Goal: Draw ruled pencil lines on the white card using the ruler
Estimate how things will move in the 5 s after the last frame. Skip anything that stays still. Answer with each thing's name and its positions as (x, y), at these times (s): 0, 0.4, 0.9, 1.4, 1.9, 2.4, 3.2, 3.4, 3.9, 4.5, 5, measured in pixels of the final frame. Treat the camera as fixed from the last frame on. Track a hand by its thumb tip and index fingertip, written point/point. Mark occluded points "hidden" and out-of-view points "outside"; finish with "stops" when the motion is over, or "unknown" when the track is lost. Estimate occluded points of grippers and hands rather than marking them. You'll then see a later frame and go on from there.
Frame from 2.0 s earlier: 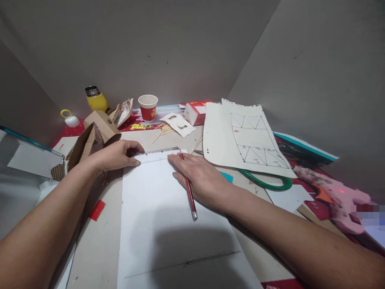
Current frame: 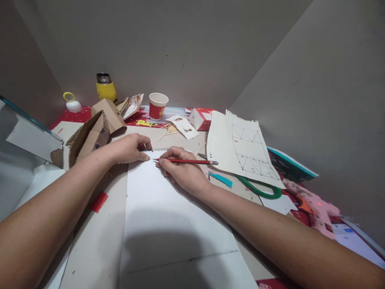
red pencil: (186, 161) (183, 161) (183, 162) (183, 161) (183, 161) (183, 160) (325, 128) (299, 149) (234, 139) (230, 141) (264, 162)
clear plastic ruler: (156, 154) (156, 154) (156, 154) (156, 154) (156, 154) (156, 154) (167, 150) stops
right hand: (160, 160)/(163, 164) (160, 161)/(162, 164) (159, 161)/(160, 165) (161, 161)/(161, 165) (161, 162)/(161, 166) (161, 161)/(161, 165) (244, 137)/(238, 137) (239, 150)/(227, 152) (203, 143)/(205, 144) (202, 149)/(203, 150) (222, 158)/(214, 155)

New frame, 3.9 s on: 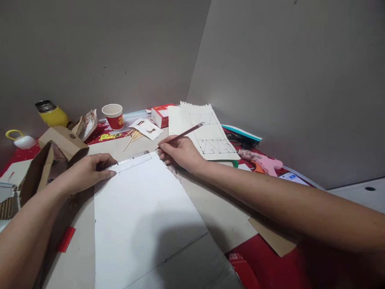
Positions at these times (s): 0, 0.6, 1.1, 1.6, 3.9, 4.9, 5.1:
red pencil: (181, 135) (178, 139) (203, 151) (223, 185) hidden (225, 183) (228, 183)
clear plastic ruler: (132, 162) (132, 162) (132, 162) (129, 161) hidden (180, 193) (181, 214)
right hand: (159, 146)/(160, 147) (158, 153)/(159, 153) (172, 157)/(166, 156) (183, 175)/(174, 174) unknown

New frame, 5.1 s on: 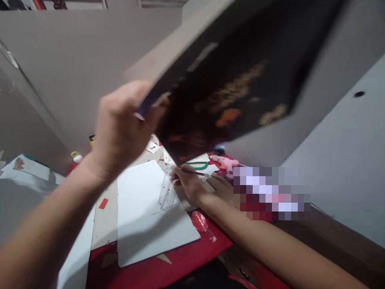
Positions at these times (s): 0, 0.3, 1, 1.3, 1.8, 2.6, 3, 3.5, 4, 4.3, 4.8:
red pencil: (191, 171) (189, 163) (185, 159) (188, 156) (187, 157) (174, 173) (176, 175) (176, 176) (183, 174) stops
clear plastic ruler: (167, 189) (170, 180) (166, 177) (170, 177) (175, 180) (166, 183) (167, 183) (168, 184) (171, 184) (171, 184) (161, 179)
dark printed cardboard box piece: (238, 84) (81, 77) (65, 160) (60, 158) (83, 159) stops
left hand: (163, 106)/(160, 105) (57, 94)/(53, 89) (67, 155)/(58, 151) (62, 157)/(51, 158) unknown
right hand: (171, 165)/(170, 164) (170, 160)/(172, 162) (162, 159)/(164, 162) (167, 156)/(170, 159) (168, 163)/(171, 164) (162, 171)/(162, 165) (162, 171)/(162, 165) (162, 172)/(162, 167) (167, 171)/(167, 166) (165, 170)/(165, 166) (162, 174)/(160, 171)

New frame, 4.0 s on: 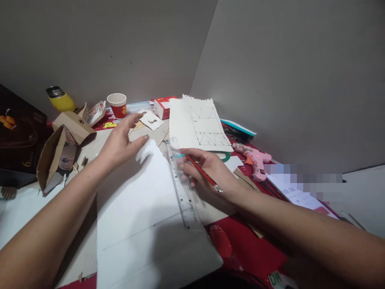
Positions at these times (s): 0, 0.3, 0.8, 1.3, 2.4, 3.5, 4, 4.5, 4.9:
red pencil: (203, 173) (213, 173) (218, 181) (230, 212) (241, 195) (247, 199) (225, 196) (220, 205) (210, 211)
clear plastic ruler: (182, 185) (186, 189) (173, 184) (167, 186) (156, 213) (137, 180) (160, 178) (161, 180) (163, 180)
left hand: (148, 139)/(146, 119) (157, 141)/(159, 126) (152, 157)/(150, 153) (152, 174)/(143, 172) (149, 215)/(142, 219) (141, 181)/(131, 179) (162, 179)/(155, 183) (159, 187)/(156, 159) (160, 187)/(157, 158)
right hand: (177, 164)/(175, 154) (178, 166)/(176, 157) (176, 177)/(168, 166) (205, 197)/(192, 178) (201, 181)/(192, 176) (203, 180)/(191, 178) (191, 182)/(179, 180) (192, 185)/(182, 181) (189, 200)/(182, 194)

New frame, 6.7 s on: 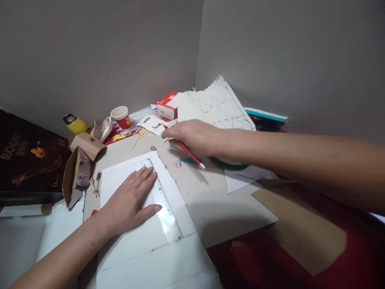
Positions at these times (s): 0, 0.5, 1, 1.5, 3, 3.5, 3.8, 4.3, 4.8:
red pencil: (205, 178) (255, 210) (243, 213) (237, 209) outside (205, 246) (189, 211) (170, 169) (184, 181)
clear plastic ruler: (161, 201) (161, 198) (164, 196) (161, 199) (159, 193) (169, 189) (168, 188) (168, 188) (172, 198)
white card with pencil lines: (149, 226) (149, 226) (149, 226) (149, 226) (144, 256) (194, 218) (192, 205) (190, 213) (190, 233)
left hand: (159, 207)/(157, 174) (160, 204)/(158, 171) (165, 207)/(160, 172) (162, 210)/(158, 174) (160, 206)/(154, 170) (165, 204)/(152, 178) (169, 210)/(151, 179) (175, 213)/(152, 180) (158, 202)/(154, 200)

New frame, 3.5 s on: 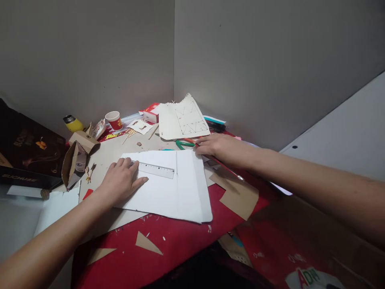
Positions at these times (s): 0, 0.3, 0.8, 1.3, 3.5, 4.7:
red pencil: (171, 200) (163, 181) (152, 157) (161, 165) (192, 191) (183, 181)
clear plastic ruler: (150, 169) (150, 169) (150, 170) (152, 177) (153, 181) (145, 178)
white card with pencil lines: (165, 185) (165, 177) (164, 184) (163, 196) stops
left hand: (146, 178)/(138, 164) (149, 182)/(137, 164) (153, 185)/(139, 166) (142, 179)/(139, 180) (173, 225)/(159, 187) (165, 211)/(150, 182)

